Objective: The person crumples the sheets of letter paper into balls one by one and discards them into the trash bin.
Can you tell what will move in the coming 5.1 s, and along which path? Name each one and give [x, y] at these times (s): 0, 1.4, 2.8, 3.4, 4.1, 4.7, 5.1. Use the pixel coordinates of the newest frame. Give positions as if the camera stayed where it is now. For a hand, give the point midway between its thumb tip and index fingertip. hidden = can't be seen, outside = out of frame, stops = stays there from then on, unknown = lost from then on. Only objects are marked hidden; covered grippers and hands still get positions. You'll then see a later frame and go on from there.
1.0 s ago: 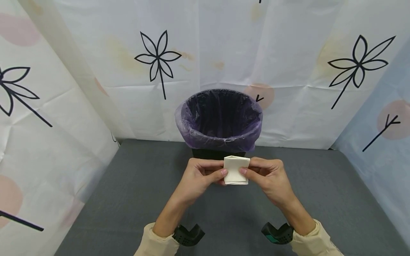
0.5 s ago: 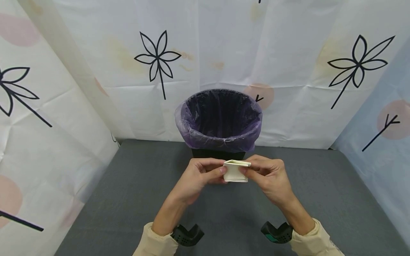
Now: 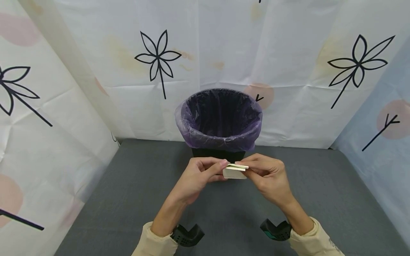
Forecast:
left hand: [228, 165] [228, 166] [233, 174] [230, 165] stops
right hand: [239, 169] [237, 165] [239, 172] [243, 159] [233, 166] stops

